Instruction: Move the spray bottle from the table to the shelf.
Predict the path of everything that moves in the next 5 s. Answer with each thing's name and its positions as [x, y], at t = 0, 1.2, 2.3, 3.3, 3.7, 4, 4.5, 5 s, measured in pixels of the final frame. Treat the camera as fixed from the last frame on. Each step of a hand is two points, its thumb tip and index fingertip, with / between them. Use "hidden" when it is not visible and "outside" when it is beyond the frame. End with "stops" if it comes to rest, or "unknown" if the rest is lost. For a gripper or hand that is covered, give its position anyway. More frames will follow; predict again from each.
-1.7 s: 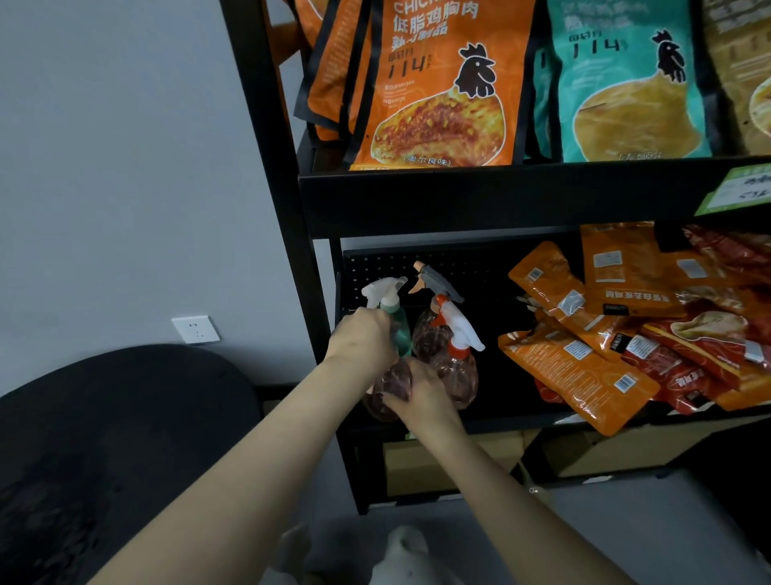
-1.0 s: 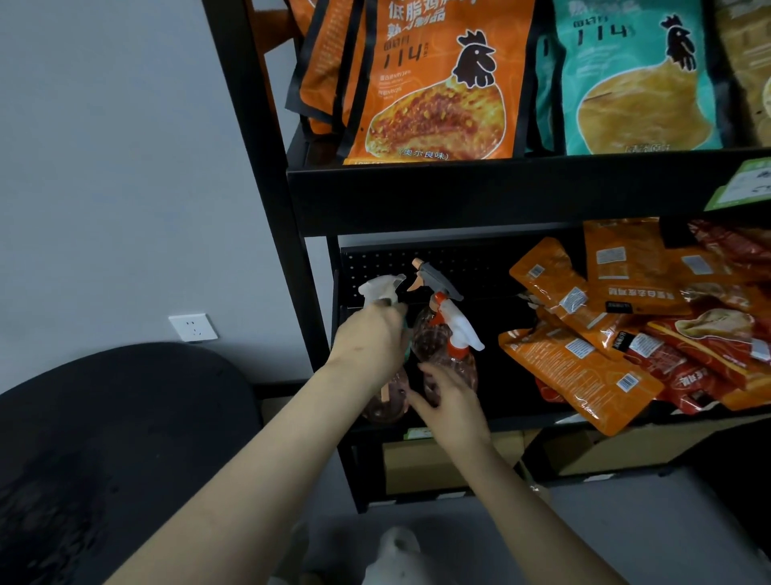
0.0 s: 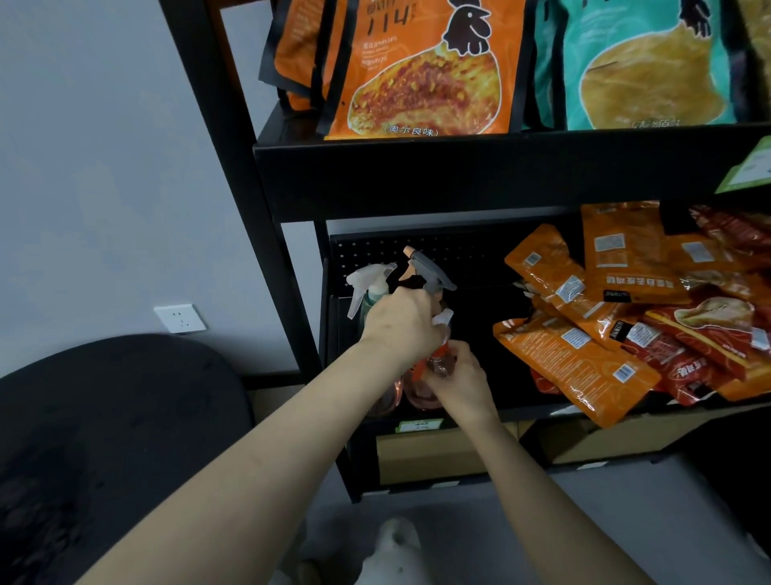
pink spray bottle with grey head and peach trigger: [388, 396] [376, 389] [368, 380] stops
green spray bottle with white head: [373, 299] [373, 299] [379, 315] [374, 327] stops
pink spray bottle with grey head and peach trigger: [429, 287] [429, 287] [429, 287] [436, 303] [433, 304] [421, 305] [410, 315] [408, 320]
left hand: [447, 315]/[432, 319] [363, 341]/[364, 333] [351, 270]/[359, 269] [407, 257]/[424, 240] [425, 257]/[420, 258] [434, 264]/[424, 275] [425, 267]/[426, 277] [425, 265]/[420, 268]
right hand: [415, 364]/[438, 344] [415, 372]/[417, 351] [419, 383]/[425, 335] [438, 367]/[441, 333] [442, 328]/[444, 304] [421, 318]/[428, 296] [423, 319]/[423, 306] [425, 318]/[422, 294]

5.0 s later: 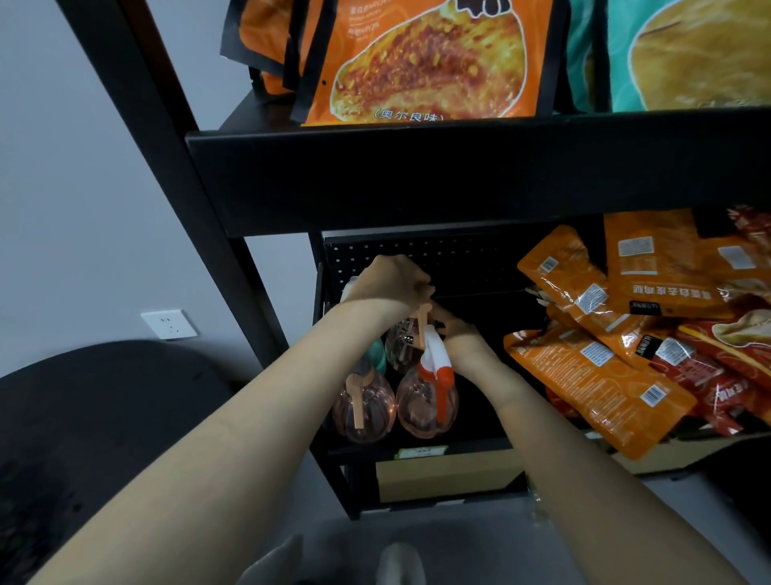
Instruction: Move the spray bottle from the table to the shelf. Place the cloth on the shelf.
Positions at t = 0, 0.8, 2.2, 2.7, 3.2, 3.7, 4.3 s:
left hand: [428, 275]/[423, 277] [421, 366]/[411, 296] outside outside outside outside outside
right hand: [428, 331]/[426, 304] [447, 369]/[455, 300] outside outside outside outside outside

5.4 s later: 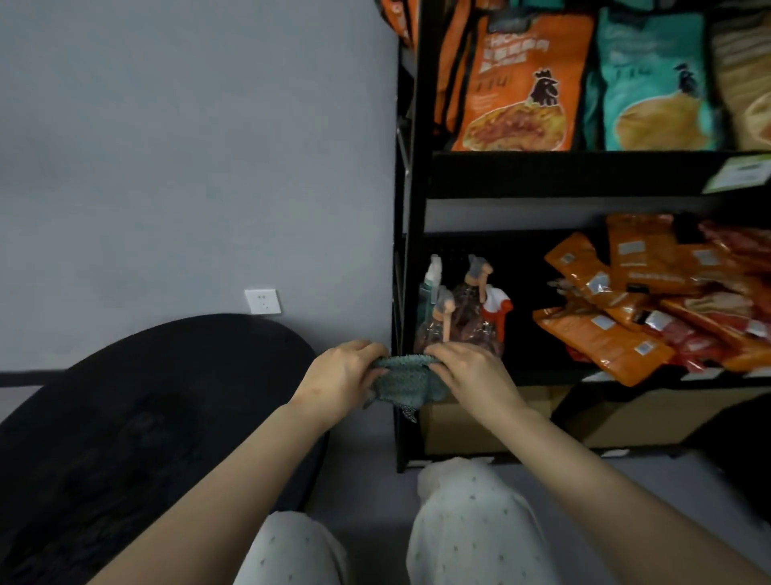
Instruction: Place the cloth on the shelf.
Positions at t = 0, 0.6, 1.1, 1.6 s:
small grey-green cloth: [407, 381] [537, 380] [562, 388] [554, 369]
left hand: [386, 361]/[386, 349] [515, 361]/[515, 348] [540, 365]/[538, 361] [518, 347]/[526, 328]
right hand: [434, 373]/[431, 359] [563, 368]/[559, 353] [583, 375]/[578, 364] [565, 342]/[559, 335]

